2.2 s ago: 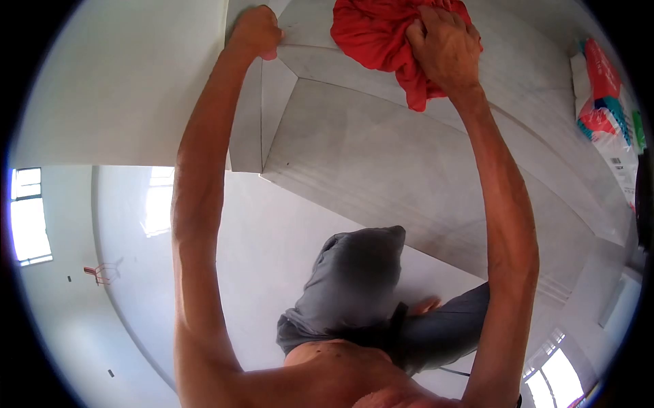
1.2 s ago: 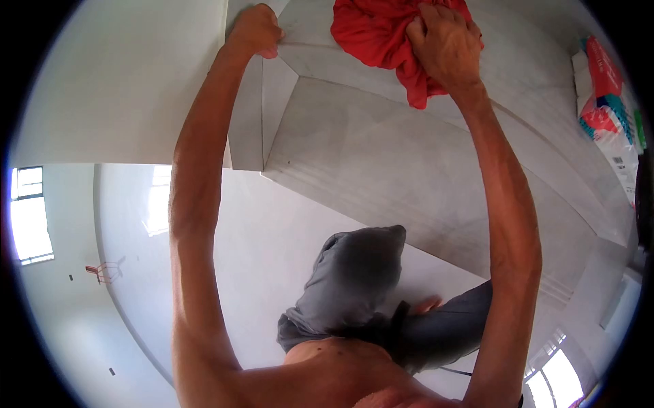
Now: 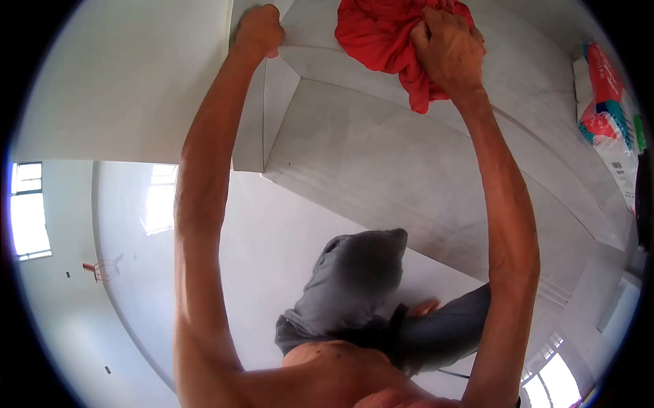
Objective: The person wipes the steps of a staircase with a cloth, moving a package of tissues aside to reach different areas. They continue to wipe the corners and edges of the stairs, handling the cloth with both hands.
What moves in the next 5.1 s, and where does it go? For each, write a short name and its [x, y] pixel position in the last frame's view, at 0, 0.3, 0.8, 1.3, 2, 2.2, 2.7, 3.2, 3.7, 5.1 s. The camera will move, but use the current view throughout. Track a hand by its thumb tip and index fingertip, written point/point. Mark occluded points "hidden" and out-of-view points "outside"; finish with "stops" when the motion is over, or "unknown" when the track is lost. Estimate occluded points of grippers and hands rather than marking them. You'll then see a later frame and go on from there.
red cloth: [403, 41] [401, 42] [400, 42] [400, 42] [400, 41] [401, 39] [404, 31] [385, 20] outside [509, 70]
left hand: [276, 36]/[263, 38] [285, 27]/[273, 36] [292, 26]/[276, 34] [285, 33]/[271, 32] [285, 33]/[290, 32] [291, 31]/[296, 31] [331, 14]/[327, 14] [370, 39]/[370, 11] [334, 1]/outside [485, 71]/[503, 52]
right hand: [425, 26]/[433, 21] [425, 25]/[433, 22] [425, 26]/[431, 16] [424, 26]/[432, 14] [424, 25]/[433, 31] [420, 24]/[431, 27] [415, 22]/[424, 18] [387, 22]/[395, 14] outside [504, 76]/[518, 79]

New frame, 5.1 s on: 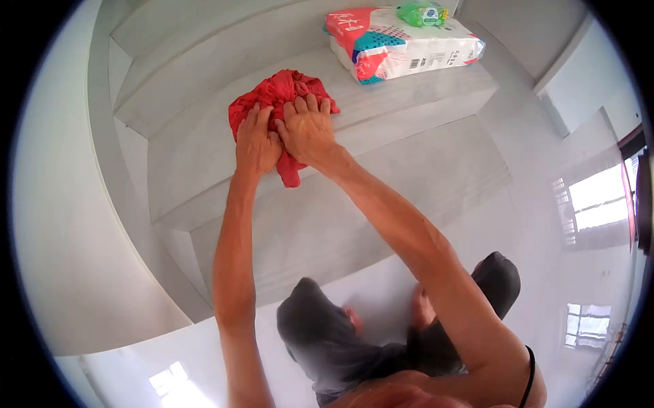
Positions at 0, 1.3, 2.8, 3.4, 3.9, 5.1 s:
red cloth: [282, 114] [281, 88] [280, 96] [274, 82] [221, 108] [212, 122]
left hand: [270, 131]/[270, 107] [270, 87]/[265, 80] [278, 96]/[273, 88] [269, 75]/[268, 68] [207, 113]/[204, 106] [141, 126]/[156, 129]
right hand: [281, 122]/[292, 112] [278, 100]/[282, 78] [284, 107]/[288, 91] [274, 81]/[281, 68] [217, 117]/[219, 103] [215, 119]/[217, 105]

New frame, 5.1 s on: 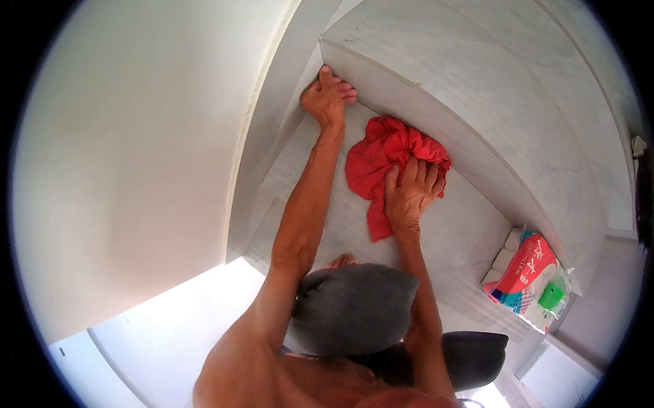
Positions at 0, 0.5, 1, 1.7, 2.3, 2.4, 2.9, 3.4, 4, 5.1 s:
red cloth: [391, 165] [393, 166] [393, 166] [398, 169] stops
left hand: [326, 65]/[338, 81] [333, 95]/[339, 98] [332, 93]/[335, 89] [378, 98]/[382, 99] [417, 97]/[416, 82] [420, 94]/[420, 83] [421, 90]/[423, 84] [418, 75]/[406, 71] [420, 83]/[405, 80] [423, 88]/[407, 81]

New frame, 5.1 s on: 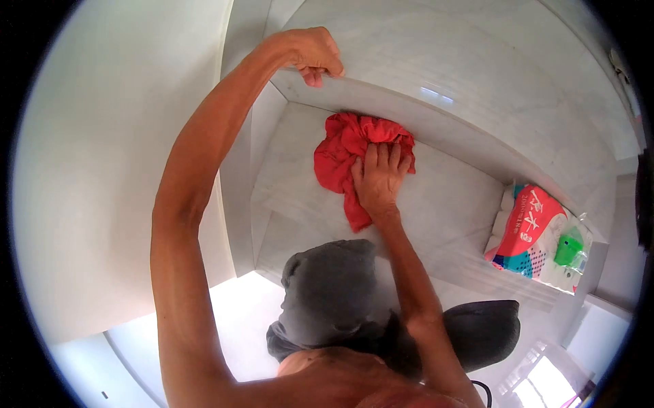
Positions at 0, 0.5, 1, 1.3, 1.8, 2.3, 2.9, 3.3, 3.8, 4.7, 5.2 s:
red cloth: [359, 158] [360, 158] [359, 158] [360, 158] [358, 158] [352, 162] [352, 162] [349, 161] [349, 160] [347, 159] [316, 145]
left hand: [343, 75]/[328, 75] [341, 76]/[325, 76] [343, 72]/[326, 73] [344, 76]/[328, 75] [338, 74]/[325, 73] [335, 74]/[321, 74] [373, 152]/[354, 118] [361, 153]/[358, 131] [357, 144]/[354, 128] [355, 142]/[352, 127] [319, 131]/[313, 117]
right hand: [360, 160]/[373, 145] [359, 159]/[373, 143] [360, 159]/[374, 143] [359, 159]/[373, 144] [358, 157]/[372, 146] [375, 71]/[389, 75] [352, 73]/[373, 69] [354, 72]/[368, 65] [336, 71]/[353, 65] [357, 66]/[356, 63] [292, 59]/[306, 53]

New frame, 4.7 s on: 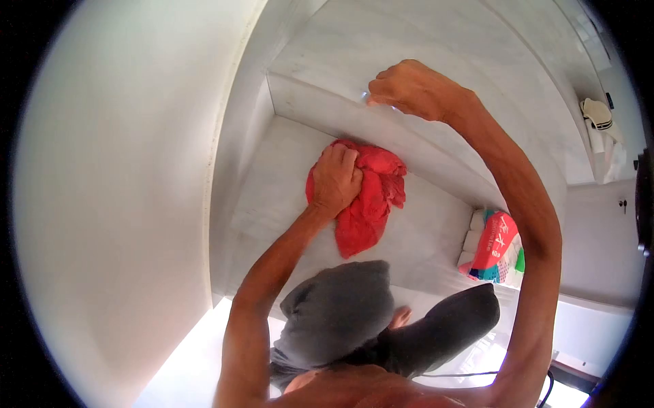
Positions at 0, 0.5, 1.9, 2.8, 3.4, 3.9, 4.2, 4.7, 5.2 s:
red cloth: [358, 191] [327, 175] stops
left hand: [353, 169]/[354, 154] [315, 153]/[312, 138] stops
right hand: [386, 99]/[386, 96] [314, 74]/[330, 70] [308, 69]/[318, 64] [300, 67]/[313, 61] [296, 66]/[318, 56] [297, 69]/[314, 58] [295, 70]/[314, 61] [287, 64]/[304, 56] [294, 63]/[306, 56]

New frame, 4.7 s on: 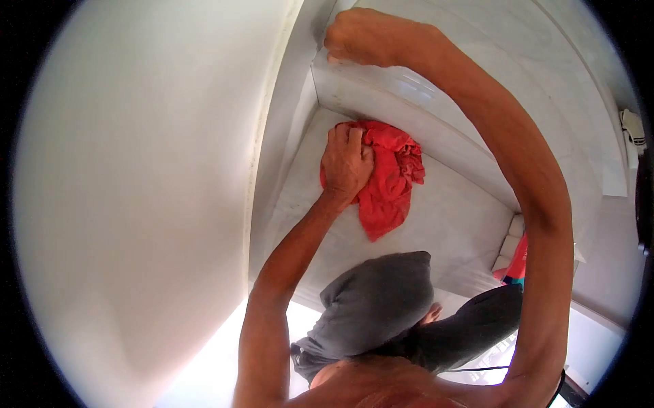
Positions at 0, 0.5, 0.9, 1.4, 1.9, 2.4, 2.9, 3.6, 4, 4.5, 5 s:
red cloth: [374, 172] [374, 173] [373, 172] [371, 171] [371, 171] [371, 172] [373, 173] [392, 189] [547, 166] [486, 118] [383, 61]
left hand: [362, 147]/[360, 133] [363, 147]/[361, 133] [362, 147]/[360, 133] [361, 147]/[357, 131] [362, 148]/[358, 132] [361, 148]/[357, 133] [361, 146]/[357, 131] [382, 156]/[379, 147] [560, 140]/[562, 126] [473, 100]/[477, 78] [362, 54]/[362, 30]
right hand: [336, 56]/[355, 48] [343, 55]/[356, 48] [372, 57]/[362, 56] [363, 48]/[347, 43] [377, 51]/[361, 45] [366, 53]/[351, 47] [405, 61]/[396, 57] [392, 166]/[407, 146] [556, 164]/[567, 156] [488, 100]/[489, 101] [368, 44]/[377, 49]

